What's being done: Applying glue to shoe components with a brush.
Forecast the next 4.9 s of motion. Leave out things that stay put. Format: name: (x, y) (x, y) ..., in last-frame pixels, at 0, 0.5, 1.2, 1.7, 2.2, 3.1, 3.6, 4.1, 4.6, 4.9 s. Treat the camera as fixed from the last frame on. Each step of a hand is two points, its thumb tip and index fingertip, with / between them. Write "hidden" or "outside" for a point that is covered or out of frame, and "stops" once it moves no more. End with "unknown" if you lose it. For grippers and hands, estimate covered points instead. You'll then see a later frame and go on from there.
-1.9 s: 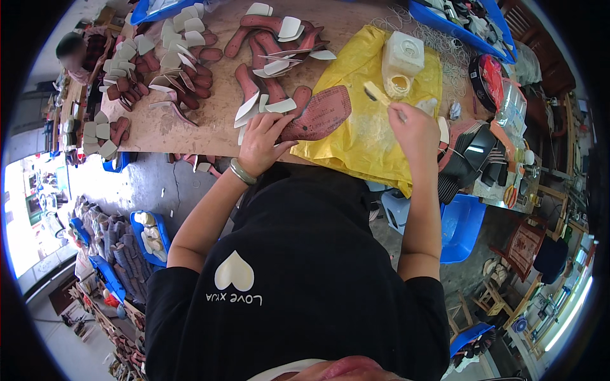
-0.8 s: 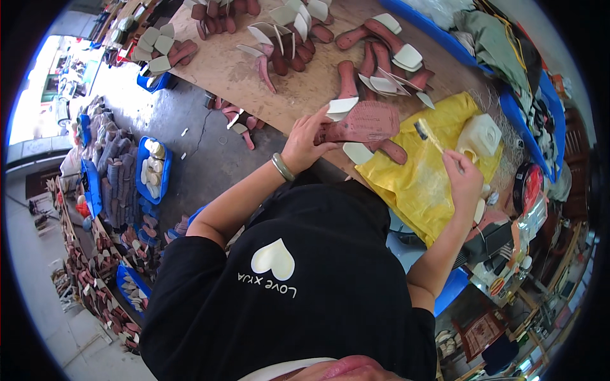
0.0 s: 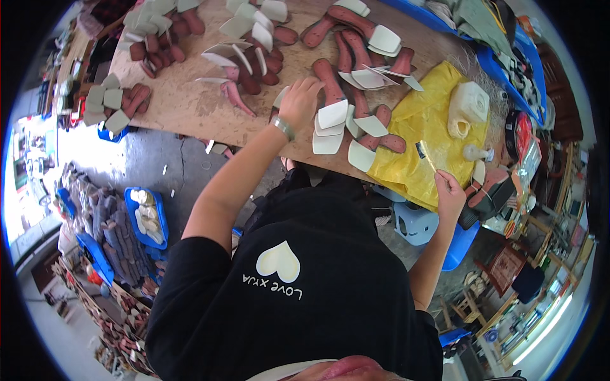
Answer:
yellow-handled glue brush: (428, 160) (462, 147) (459, 136) (483, 149) (474, 146) (451, 149) (472, 145) (470, 143) (418, 158) (446, 150)
red insole with white toe pad: (287, 98) (277, 120) stops
red insole with white toe pad: (331, 95) (336, 87) (426, 141) (451, 162) (458, 166) (444, 140) (443, 154) (435, 165) (429, 168) (421, 170)
left hand: (311, 98)/(317, 80) (307, 77)/(318, 63) (409, 156)/(407, 150) (432, 168)/(429, 163) (438, 167)/(434, 164) (401, 151)/(404, 127) (387, 162)/(394, 136) (374, 166)/(387, 142) (366, 168)/(377, 146) (360, 169)/(369, 147)
right hand: (438, 175)/(439, 172) (464, 160)/(466, 160) (458, 150)/(458, 149) (471, 166)/(474, 163) (473, 159)/(473, 157) (458, 169)/(457, 164) (477, 169)/(477, 163) (473, 160)/(472, 154) (441, 170)/(442, 167) (455, 167)/(454, 163)

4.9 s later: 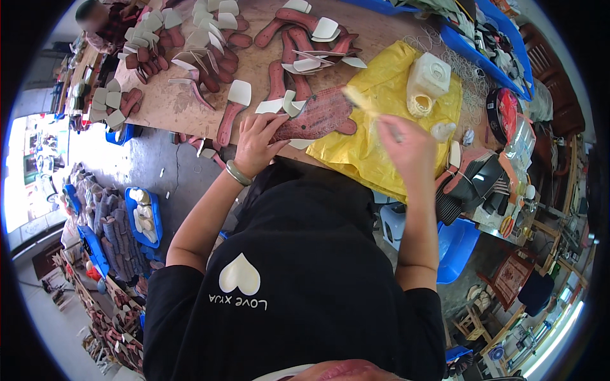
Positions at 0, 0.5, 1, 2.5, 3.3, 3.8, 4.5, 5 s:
yellow-handled glue brush: (365, 105) (387, 140) (378, 105) (377, 94) (368, 84) (375, 92) (377, 93) (365, 82)
red insole with white toe pad: (234, 110) (234, 110) (234, 110) (234, 110) (234, 110) (234, 110) (232, 110) (132, 109)
red insole with white toe pad: (313, 116) (248, 105) (174, 140) (121, 101) stops
left hand: (285, 141)/(287, 116) (255, 146)/(247, 131) (201, 146)/(196, 140) (147, 118)/(139, 120) (141, 116)/(140, 117) (143, 118)/(139, 126) (230, 127)/(231, 120) (143, 103)/(145, 106)
right hand: (380, 122)/(381, 120) (403, 147)/(406, 145) (395, 117)/(396, 113) (381, 111)/(385, 111) (378, 102)/(385, 101) (376, 110)/(382, 109) (383, 112)/(390, 109) (370, 95)/(378, 93)

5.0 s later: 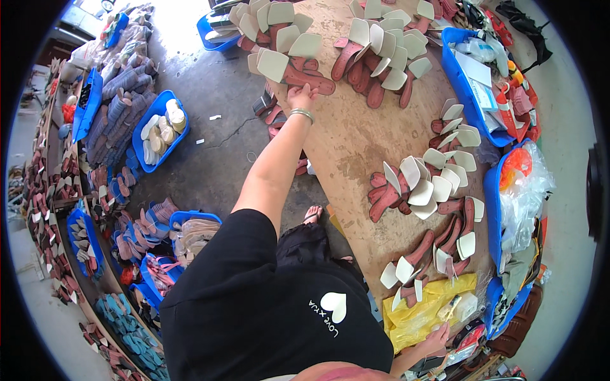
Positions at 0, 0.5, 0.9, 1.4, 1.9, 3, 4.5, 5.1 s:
yellow-handled glue brush: (450, 312) (457, 308) (451, 325) (431, 333) (407, 351) (436, 322) (444, 318) (434, 326)
red insole with white toe pad: (468, 229) (468, 229) (468, 229) (468, 229) (463, 226) (435, 315) (435, 314) (441, 311)
left hand: (309, 85)/(305, 87) (311, 85)/(307, 88) (358, 141)/(362, 143) (456, 229)/(463, 226) (463, 210)/(467, 206) (427, 321)/(425, 320) (417, 321)/(427, 305) (421, 316)/(434, 305)
right hand: (445, 325)/(447, 322) (451, 326)/(453, 322) (441, 339)/(443, 336) (420, 347)/(420, 343) (399, 361)/(400, 358) (432, 329)/(432, 329) (441, 325)/(440, 323) (427, 338)/(428, 335)

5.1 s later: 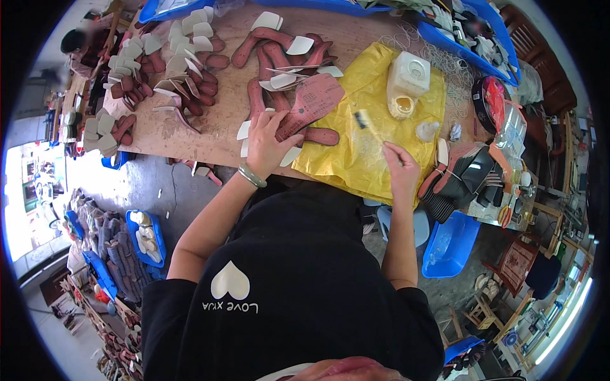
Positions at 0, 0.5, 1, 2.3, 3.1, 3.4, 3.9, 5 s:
yellow-handled glue brush: (372, 129) (369, 101) (321, 86) (168, 69) (232, 74) (279, 58) (375, 135) (416, 165)
red insole with white toe pad: (307, 107) (293, 116) (281, 123) (146, 126) (130, 131) (117, 131) stops
left hand: (297, 138)/(286, 113) (275, 147)/(268, 119) (262, 152)/(256, 125) (158, 149)/(140, 140) (135, 139)/(131, 143) (127, 129)/(124, 130) (264, 47)/(270, 35) (269, 37)/(271, 24)
right hand: (385, 150)/(386, 145) (389, 121)/(390, 115) (338, 102)/(339, 94) (175, 69)/(178, 63) (234, 88)/(242, 81) (283, 81)/(294, 75) (379, 160)/(384, 157) (420, 183)/(422, 181)

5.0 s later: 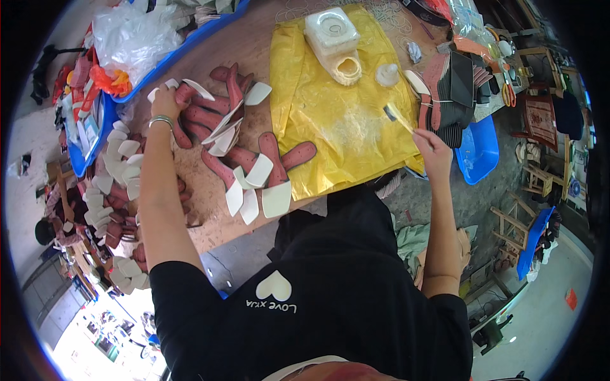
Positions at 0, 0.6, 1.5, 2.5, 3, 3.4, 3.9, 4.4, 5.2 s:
yellow-handled glue brush: (400, 119) (355, 68) (367, 75) (352, 65) (322, 135) (333, 112) (287, 160) (256, 143) (208, 76)
red insole with white toe pad: (183, 93) (255, 169) (307, 164) (267, 154) (267, 148) (268, 168) (267, 183) (249, 193) (157, 259)
left hand: (181, 104)/(172, 91) (259, 189)/(265, 171) (313, 171)/(317, 167) (275, 179)/(241, 160) (275, 173)/(253, 158) (269, 196)/(249, 176) (264, 203)/(246, 182) (255, 211)/(234, 196) (172, 247)/(166, 246)
right hand: (415, 136)/(416, 130) (363, 74)/(364, 74) (370, 99)/(371, 92) (363, 69)/(365, 68) (354, 140)/(350, 132) (364, 121)/(360, 113) (321, 162)/(319, 155) (286, 151)/(285, 144) (229, 77)/(246, 92)

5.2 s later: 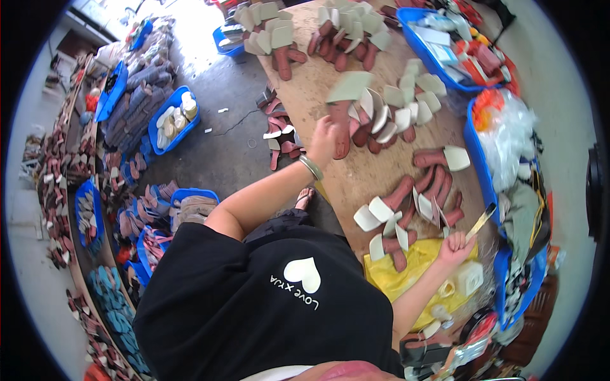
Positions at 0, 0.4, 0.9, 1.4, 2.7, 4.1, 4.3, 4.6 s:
yellow-handled glue brush: (479, 223) (454, 209) (462, 231) (461, 236) (445, 291) (431, 277) (454, 298) (447, 294)
red insole with white toe pad: (343, 112) (289, 74) (291, 68) (282, 64) hidden hidden hidden hidden
red insole with white toe pad: (440, 158) (440, 158) (440, 158) (440, 158) (470, 236) (438, 286) (439, 281) (440, 267)
left hand: (342, 129)/(337, 116) (299, 85)/(296, 82) (300, 77)/(297, 77) (302, 78)/(300, 81) (437, 238)/(442, 234) (428, 269)/(424, 278) (428, 266)/(422, 273) (411, 269)/(421, 249)
right hand: (474, 236)/(464, 246) (454, 224)/(445, 233) (461, 247)/(450, 249) (458, 253)/(444, 260) (440, 298)/(439, 299) (429, 294)/(432, 293) (446, 306)/(447, 305) (444, 302)/(442, 301)

